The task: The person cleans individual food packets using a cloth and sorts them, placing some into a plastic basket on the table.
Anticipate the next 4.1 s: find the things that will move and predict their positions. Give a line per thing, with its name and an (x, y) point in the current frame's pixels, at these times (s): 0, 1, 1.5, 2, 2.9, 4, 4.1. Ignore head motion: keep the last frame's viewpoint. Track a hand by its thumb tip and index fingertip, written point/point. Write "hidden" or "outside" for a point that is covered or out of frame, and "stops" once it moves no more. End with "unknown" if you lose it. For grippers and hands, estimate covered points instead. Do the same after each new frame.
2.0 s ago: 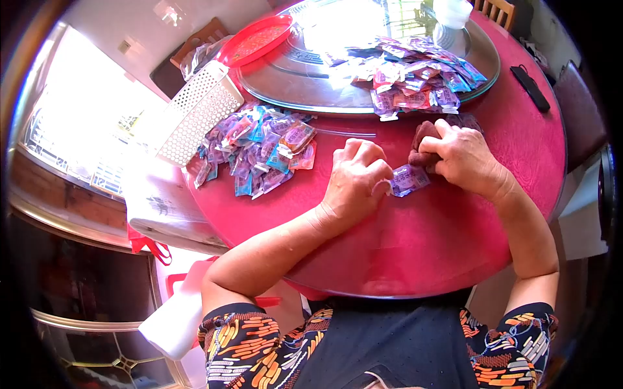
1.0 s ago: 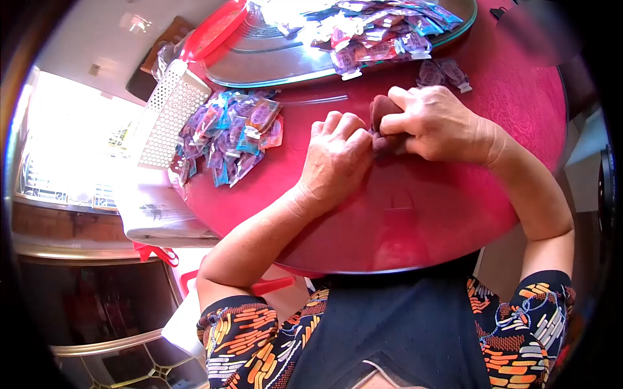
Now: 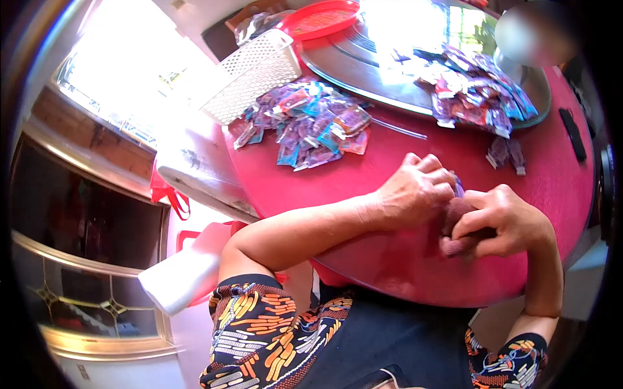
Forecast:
brown cloth: (459, 226) (461, 148) (469, 142) (472, 137) hidden (474, 133) (476, 134)
purple food packet: (457, 189) (456, 208) stops
left hand: (437, 208)/(446, 200) (458, 213)/(456, 201) (462, 224)/(462, 210) (477, 204)/(480, 195) (489, 140)/(479, 132) (240, 167)/(249, 155) (244, 168)/(250, 157)
right hand: (471, 256)/(460, 241) (462, 166)/(459, 149) (474, 159)/(465, 141) (471, 154)/(468, 135) (470, 148)/(471, 131) (472, 145)/(474, 127) (472, 143)/(475, 125)

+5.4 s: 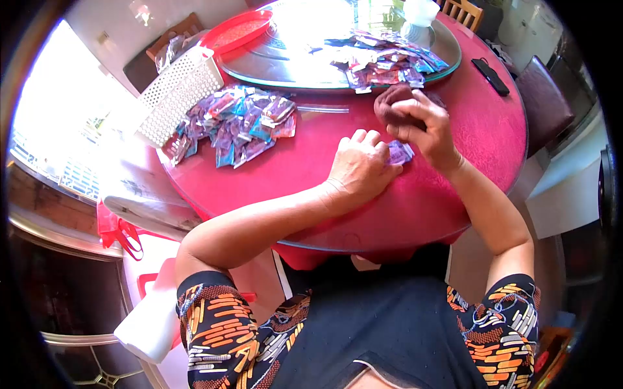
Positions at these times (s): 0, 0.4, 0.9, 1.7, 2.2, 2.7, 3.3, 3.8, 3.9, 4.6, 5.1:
brown cloth: (397, 107) (401, 134) (399, 142) (399, 135) (407, 117) (399, 121) (395, 123) (400, 112) (391, 116) (407, 112) (394, 117)
purple food packet: (399, 153) hidden hidden (389, 162) (394, 157) (378, 148) (373, 140) (380, 139) (377, 144) (368, 158) (373, 155)
left hand: (394, 169)/(388, 153) (385, 163)/(379, 145) (382, 165)/(377, 144) (376, 153)/(378, 141) (377, 151)/(379, 143) (368, 142)/(375, 134) (364, 137)/(374, 134) (360, 133)/(370, 130) (359, 132)/(369, 129) (364, 145)/(358, 135) (359, 153)/(360, 138)
right hand: (391, 129)/(392, 111) (400, 159)/(401, 139) (413, 163)/(411, 151) (405, 156)/(407, 142) (413, 133)/(414, 124) (407, 143)/(405, 132) (399, 141)/(399, 132) (400, 126)/(398, 115) (395, 133)/(393, 120) (409, 130)/(407, 117) (399, 140)/(395, 125)

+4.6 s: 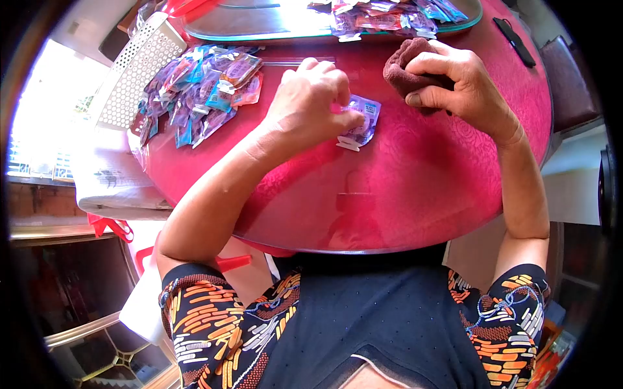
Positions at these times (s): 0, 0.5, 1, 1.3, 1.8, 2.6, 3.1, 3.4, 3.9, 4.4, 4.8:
brown cloth: (411, 72) (392, 78) (374, 87) (372, 86) (382, 72) (379, 87) (374, 97) (381, 95) (377, 83) (369, 109) (398, 95)
purple food packet: (359, 122) (366, 120) (365, 116) (361, 111) (370, 93) (374, 113) (375, 118) (376, 121) (384, 117) (379, 116) (375, 115)
left hand: (350, 112)/(343, 98) (343, 122)/(344, 103) (355, 117)/(350, 100) (349, 112)/(343, 99) (352, 108)/(344, 95) (355, 102)/(344, 89) (351, 102)/(340, 86) (351, 103)/(342, 87) (355, 107)/(343, 88) (349, 103)/(340, 85) (357, 108)/(345, 90)
right hand: (413, 98)/(412, 79) (398, 110)/(393, 89) (382, 113)/(374, 94) (379, 114)/(380, 95) (385, 94)/(385, 78) (382, 103)/(374, 85) (385, 116)/(375, 103) (400, 121)/(383, 106) (396, 96)/(375, 89) (395, 117)/(385, 118) (419, 105)/(412, 110)

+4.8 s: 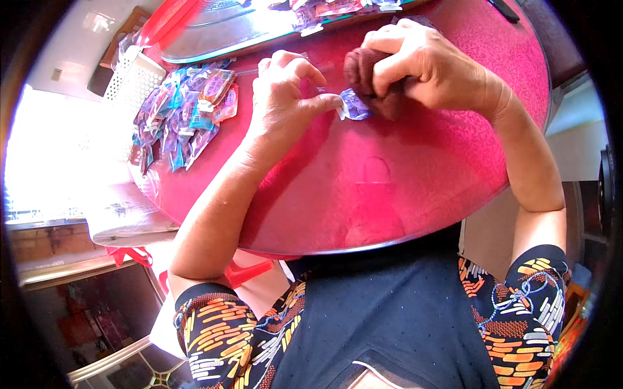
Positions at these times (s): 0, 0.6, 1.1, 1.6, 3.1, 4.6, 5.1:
brown cloth: (372, 80) (359, 87) (356, 90) (350, 85) (358, 66) (379, 66) (345, 84)
purple food packet: (355, 105) (340, 106) hidden hidden (349, 101) (320, 81) (326, 94)
left hand: (335, 102)/(318, 86) (324, 91)/(316, 77) (340, 96)/(339, 56) (334, 97)/(338, 63) (342, 81)/(333, 56) (315, 85)/(314, 67) (313, 93)/(318, 76)
right hand: (397, 86)/(389, 93) (388, 107)/(375, 98) (382, 108)/(367, 97) (372, 101)/(365, 92) (350, 78)/(328, 34) (392, 87)/(382, 74) (361, 101)/(352, 93)

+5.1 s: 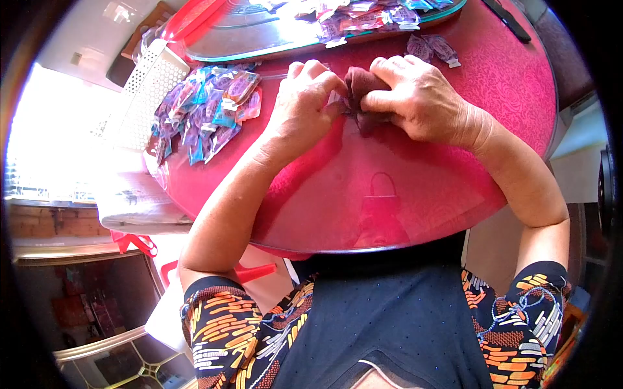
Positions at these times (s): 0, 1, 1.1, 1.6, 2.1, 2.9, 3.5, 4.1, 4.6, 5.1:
brown cloth: (366, 96) (403, 70) (395, 70) (377, 82) (373, 93) (352, 105) (362, 73) (377, 68) (363, 80) (361, 83)
purple food packet: (347, 104) (374, 116) (372, 117) (374, 124) (375, 130) (365, 120) (357, 114) (355, 128) (355, 118) (359, 118)
left hand: (335, 102)/(341, 86) (371, 118)/(372, 97) (372, 132)/(361, 111) (368, 154)/(370, 136) (367, 160)/(367, 150) (341, 127)/(333, 112) (345, 130)/(336, 117) (345, 132)/(338, 114) (333, 127)/(326, 120) (336, 130)/(332, 112)
right hand: (379, 113)/(372, 105) (421, 97)/(411, 82) (409, 99)/(399, 83) (385, 101)/(384, 92) (390, 109)/(381, 100) (358, 129)/(353, 110) (369, 88)/(360, 78) (394, 90)/(382, 74) (382, 104)/(369, 87) (363, 108)/(359, 91)

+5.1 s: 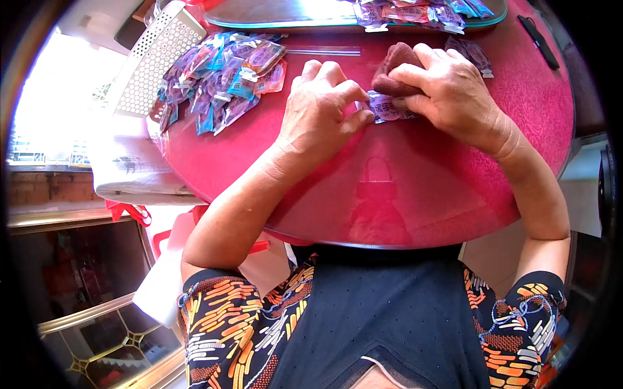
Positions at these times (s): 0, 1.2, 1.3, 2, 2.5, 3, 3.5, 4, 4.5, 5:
brown cloth: (397, 72) (383, 94) (384, 97) (384, 87) (390, 87) (437, 109) (442, 104) (438, 99) stops
purple food packet: (387, 107) hidden hidden hidden hidden (402, 111) (319, 63) (268, 53) hidden hidden
left hand: (362, 116)/(362, 96) (361, 112)/(355, 97) (360, 111)/(354, 97) (361, 108)/(357, 98) (370, 108)/(363, 96) (376, 118)/(398, 113) (327, 83)/(308, 70) (278, 72)/(258, 61) (246, 58)/(227, 48) (254, 74)/(231, 54)
right hand: (396, 98)/(393, 80) (409, 104)/(390, 105) (415, 114)/(394, 107) (400, 99)/(381, 92) (406, 109)/(393, 97) (462, 125)/(452, 120) (462, 129)/(453, 114) (458, 127)/(449, 110) stops

